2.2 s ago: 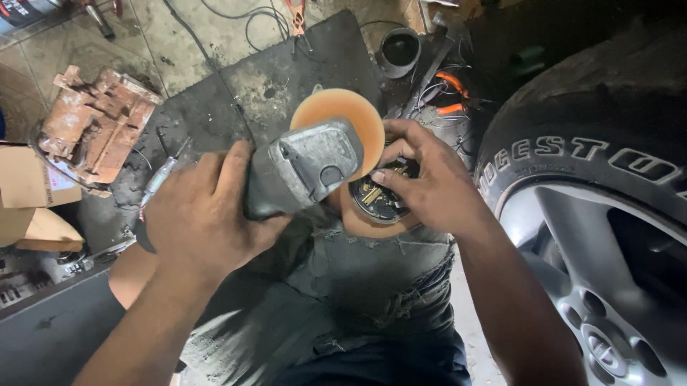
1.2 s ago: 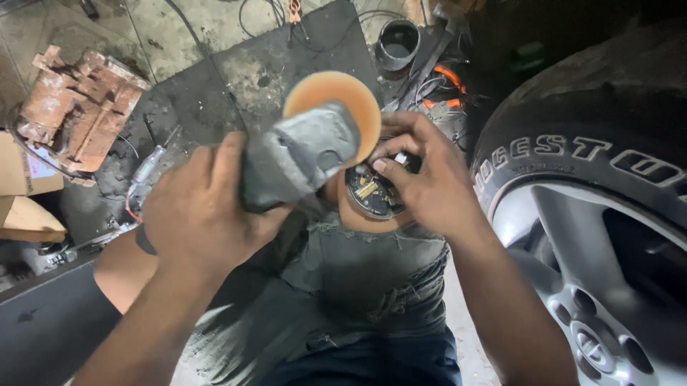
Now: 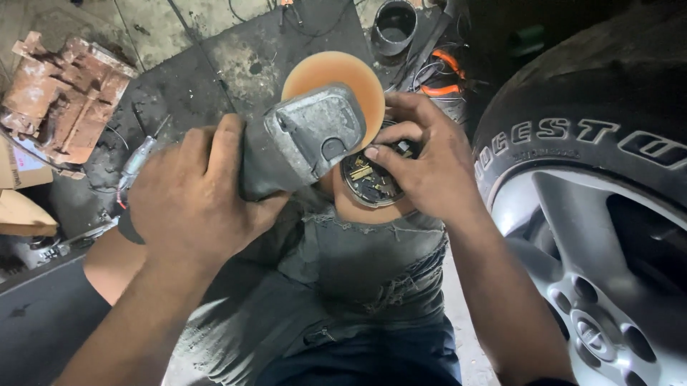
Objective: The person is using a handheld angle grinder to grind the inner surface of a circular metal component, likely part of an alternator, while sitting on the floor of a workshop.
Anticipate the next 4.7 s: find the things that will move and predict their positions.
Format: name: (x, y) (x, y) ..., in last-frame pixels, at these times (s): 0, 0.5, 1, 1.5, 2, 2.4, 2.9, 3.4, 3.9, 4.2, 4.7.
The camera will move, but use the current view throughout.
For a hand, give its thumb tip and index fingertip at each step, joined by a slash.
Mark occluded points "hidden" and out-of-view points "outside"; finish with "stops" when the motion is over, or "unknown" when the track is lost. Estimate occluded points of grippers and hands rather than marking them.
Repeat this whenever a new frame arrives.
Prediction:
angle grinder: (282, 148) (286, 143) (291, 145) (291, 148) (288, 138) (293, 147) (233, 146) (264, 140) (278, 121) (279, 124) (288, 133)
round metal brush holder housing: (378, 172) (377, 171) (377, 170) (376, 171) (377, 170) (376, 171) (381, 166) (385, 150) (360, 131) (361, 134) (366, 137)
left hand: (291, 170)/(233, 120) (292, 162)/(235, 114) (289, 159)/(238, 117) (287, 162)/(241, 121) (277, 150)/(238, 115) (280, 160)/(245, 121) (265, 189)/(220, 153) (310, 171)/(280, 145) (314, 142)/(297, 137) (320, 149)/(306, 148) (325, 152)/(313, 154)
right hand: (368, 150)/(385, 97) (368, 148)/(381, 96) (365, 147)/(377, 96) (372, 151)/(376, 97) (372, 147)/(374, 100) (371, 148)/(373, 102) (374, 160)/(363, 140) (381, 125)/(383, 112) (361, 100)/(363, 88) (358, 107)/(361, 71) (370, 106)/(374, 77)

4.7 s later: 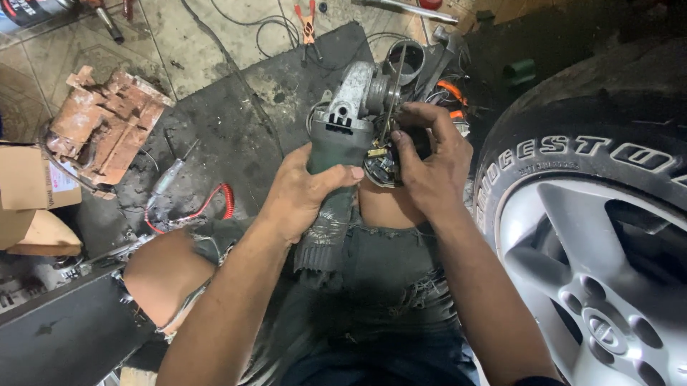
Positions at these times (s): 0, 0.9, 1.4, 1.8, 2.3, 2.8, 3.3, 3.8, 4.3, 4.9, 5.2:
angle grinder: (338, 152) (344, 152) (343, 153) (342, 152) (283, 155) (224, 203) (222, 197) (225, 199) (227, 193) (231, 196) (234, 198)
round metal brush holder housing: (396, 155) (400, 155) (398, 153) (396, 153) (396, 148) (397, 155) (408, 169) (407, 168) (411, 162) (405, 163) (407, 156)
left hand: (371, 167)/(357, 169) (379, 168)/(359, 167) (378, 166)/(360, 166) (378, 170)/(361, 167) (321, 183)/(306, 168) (223, 209)/(243, 204) (217, 195)/(244, 192) (218, 194)/(244, 191) (222, 191)/(249, 189) (225, 192)/(252, 193) (231, 193)/(255, 190)
right hand: (399, 130)/(405, 106) (393, 132)/(412, 109) (393, 132)/(411, 110) (391, 132)/(410, 111) (392, 135)/(410, 108) (397, 155)/(384, 131) (414, 175)/(406, 141) (422, 156)/(395, 146) (419, 166)/(421, 133) (411, 163)/(387, 128) (414, 155)/(393, 123)

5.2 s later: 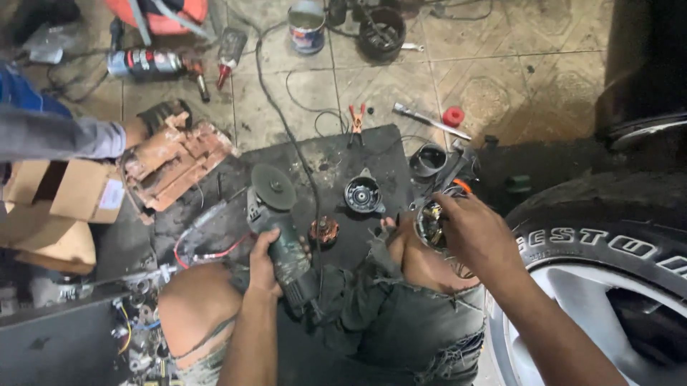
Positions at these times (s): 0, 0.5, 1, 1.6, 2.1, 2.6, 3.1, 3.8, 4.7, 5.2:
angle grinder: (280, 237) (281, 236) (281, 232) (284, 233) (284, 234) (288, 233) (293, 234) (324, 222) (366, 216) (370, 213)
round metal brush holder housing: (442, 224) (445, 233) (448, 240) (453, 239) (449, 238) (445, 239) (446, 237) (445, 236) (438, 235) (439, 235)
left hand: (282, 232)/(298, 235) (280, 229)/(298, 235) (281, 227)/(297, 234) (283, 230)/(299, 235) (283, 231)/(300, 235) (288, 231)/(304, 237) (299, 239)/(305, 236) (335, 257)/(304, 221) (362, 244)/(344, 193) (365, 241)/(350, 190)
right hand: (448, 224)/(435, 196) (445, 230)/(436, 216) (443, 238)/(424, 212) (444, 237)/(432, 211) (438, 233)/(426, 219) (435, 239)/(427, 218) (437, 226)/(439, 208) (433, 228)/(435, 208) (430, 223)/(439, 196) (432, 222)/(441, 196)

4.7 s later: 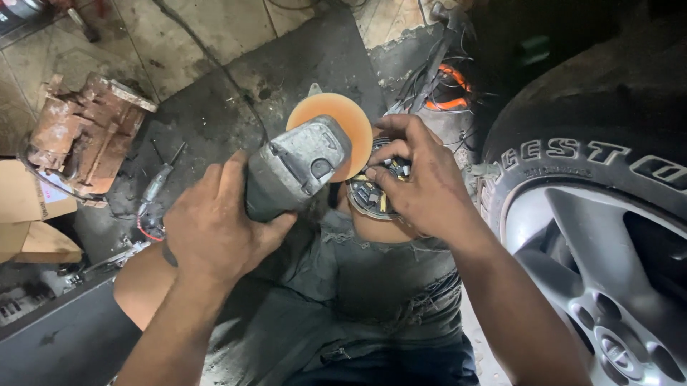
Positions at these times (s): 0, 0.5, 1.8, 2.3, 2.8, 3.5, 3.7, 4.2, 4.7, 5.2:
angle grinder: (287, 177) (290, 173) (293, 177) (295, 180) (249, 173) (217, 230) (218, 236) (226, 244) (269, 253) (272, 238)
round metal brush holder housing: (382, 187) (382, 187) (381, 188) (382, 187) (384, 186) (378, 189) (379, 187) (368, 213) (380, 197) (376, 190)
left hand: (291, 213)/(244, 156) (294, 209)/(250, 150) (294, 207)/(248, 163) (301, 205)/(252, 165) (275, 210)/(217, 172) (251, 245)/(209, 232) (258, 247)/(211, 236) (264, 256)/(228, 241) (303, 277)/(284, 250) (302, 257)/(291, 247)
right hand: (370, 171)/(379, 129) (370, 172)/(380, 129) (371, 169)/(379, 132) (368, 169)/(379, 131) (371, 186)/(367, 151) (368, 173)/(375, 147) (366, 174)/(371, 152) (357, 212)/(342, 208) (379, 202)/(370, 195) (364, 196)/(363, 183)

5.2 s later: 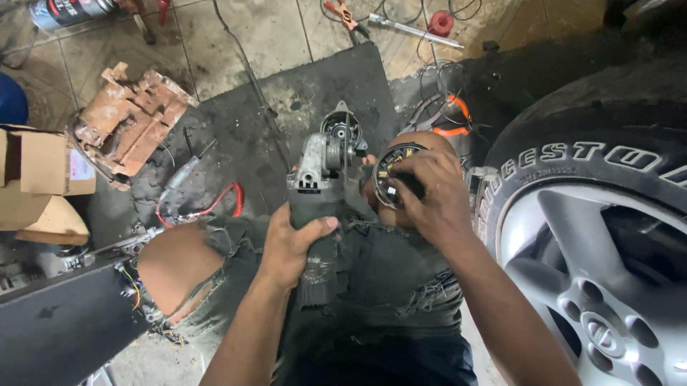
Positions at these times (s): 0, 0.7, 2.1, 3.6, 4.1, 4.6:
angle grinder: (317, 206) (332, 208) (344, 204) (242, 196) (239, 196) (256, 176)
left hand: (344, 221)/(329, 218) (365, 230)/(350, 219) (370, 224)/(360, 217) (243, 190)/(264, 188) (231, 184)/(253, 184) (277, 196)/(275, 176)
right hand: (392, 183)/(394, 170) (391, 180)/(394, 169) (395, 180)/(405, 172) (283, 267)/(285, 222) (244, 253)/(275, 203) (236, 227)/(261, 202)

